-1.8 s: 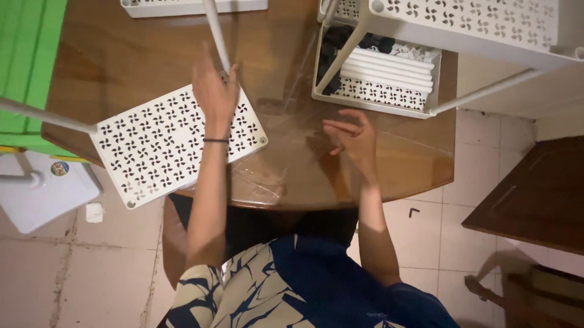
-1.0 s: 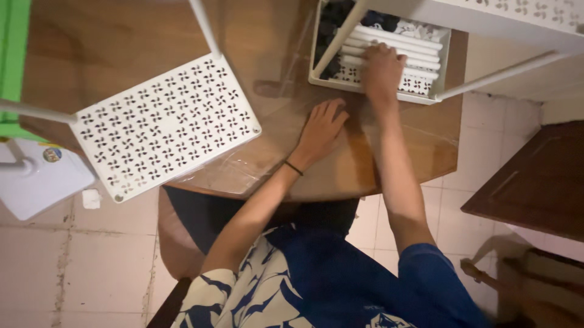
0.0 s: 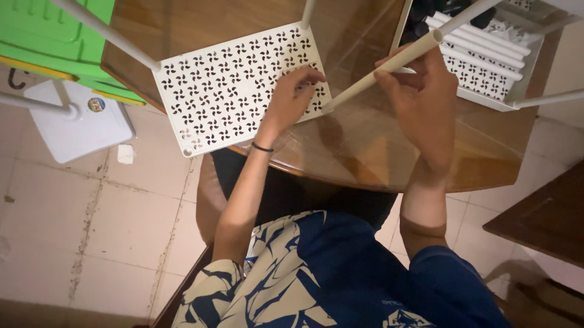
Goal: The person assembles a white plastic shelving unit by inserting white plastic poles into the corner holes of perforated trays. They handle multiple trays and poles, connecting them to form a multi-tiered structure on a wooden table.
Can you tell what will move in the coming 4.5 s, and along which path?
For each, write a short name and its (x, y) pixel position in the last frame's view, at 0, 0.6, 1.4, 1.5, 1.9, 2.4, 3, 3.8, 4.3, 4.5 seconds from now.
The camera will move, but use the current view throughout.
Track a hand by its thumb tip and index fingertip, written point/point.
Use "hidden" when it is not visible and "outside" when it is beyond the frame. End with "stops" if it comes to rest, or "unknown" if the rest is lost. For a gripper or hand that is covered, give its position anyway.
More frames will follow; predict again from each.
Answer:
white perforated tray with two attached poles: (243, 88) (245, 81) (249, 84) (247, 82) (252, 81) stops
white plastic pole: (383, 71) (378, 70) (361, 66) (362, 64) (361, 51) (376, 53) (381, 45) (368, 53) (369, 63) (370, 60)
left hand: (311, 87)/(323, 78) (335, 110)/(341, 94) (334, 111)/(341, 92) (336, 111)/(343, 91) (343, 109)/(348, 90) (339, 102)/(349, 83) (345, 102)/(351, 83) (345, 97)/(347, 81) (339, 101)/(344, 84) (343, 101)/(343, 79)
right hand: (382, 73)/(399, 55) (396, 94)/(408, 78) (363, 68)/(371, 81) (372, 58)/(384, 83) (359, 75)/(361, 73) (356, 79)/(379, 82) (356, 44)/(379, 69) (357, 62)/(365, 69) (354, 48)/(367, 74) (352, 58)/(355, 43)

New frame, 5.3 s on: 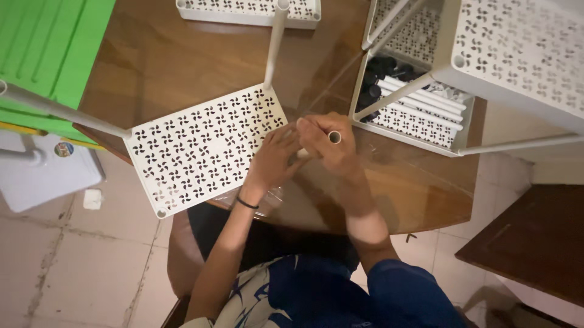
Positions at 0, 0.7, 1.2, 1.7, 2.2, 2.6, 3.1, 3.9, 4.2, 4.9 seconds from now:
white perforated tray with two attached poles: (212, 148) (216, 146) (210, 166) (210, 166) (210, 166) (210, 166) (210, 166) (237, 130) (253, 117) (262, 118)
white plastic pole: (317, 146) (311, 157) (318, 174) stops
white plastic pole: hidden hidden (417, 115) (417, 115) (417, 119) (432, 147) (319, 198) (370, 139) (357, 162) (337, 173)
left hand: (307, 160)/(309, 137) (303, 160)/(303, 136) (318, 193)/(311, 187) (383, 171)/(391, 167) (379, 172)/(383, 164) (381, 183)/(382, 180) (227, 195)/(229, 194) (246, 210)/(253, 188) (282, 184)/(283, 165) (305, 183)/(302, 171)
right hand: (306, 122)/(318, 149) (300, 128)/(315, 127) (370, 161)/(383, 140) (418, 128)/(420, 121) (404, 121)/(403, 108) (419, 142)/(417, 137) (306, 209)/(298, 203) (367, 125)/(352, 136) (338, 154)/(332, 164) (315, 181)/(324, 172)

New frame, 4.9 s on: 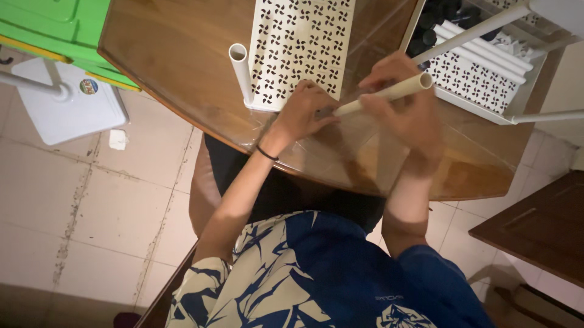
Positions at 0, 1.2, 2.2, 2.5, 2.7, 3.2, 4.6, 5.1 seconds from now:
white perforated tray with two attached poles: (301, 38) (307, 36) (310, 17) stops
white plastic pole: (383, 96) (376, 107) (375, 84) (375, 87) (384, 78) (376, 80) (380, 78) (375, 82)
left hand: (336, 122)/(335, 108) (339, 125)/(340, 110) (337, 112)/(343, 98) (341, 112)/(345, 99) stops
right hand: (360, 99)/(369, 93) (384, 72)/(389, 104) (374, 81)/(384, 88) (372, 64)/(381, 94) (379, 81)/(387, 89) (365, 76)/(358, 92) (430, 108)/(406, 104) (378, 70)/(372, 83)

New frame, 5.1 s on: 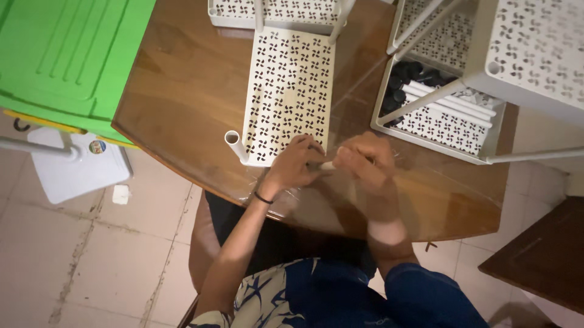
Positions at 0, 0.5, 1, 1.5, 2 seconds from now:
white perforated tray with two attached poles: (289, 97) (293, 105) (284, 130) (283, 130) (289, 129)
white plastic pole: (345, 162) (343, 174) (341, 151) (350, 152) (350, 152)
left hand: (328, 175)/(325, 161) (327, 180)/(325, 165) (349, 164)/(352, 149) (366, 150)/(365, 143) (368, 158)/(368, 153)
right hand: (346, 152)/(342, 162) (348, 141)/(346, 166) (359, 131)/(351, 122) (313, 130)/(320, 109) (308, 128)/(317, 107)

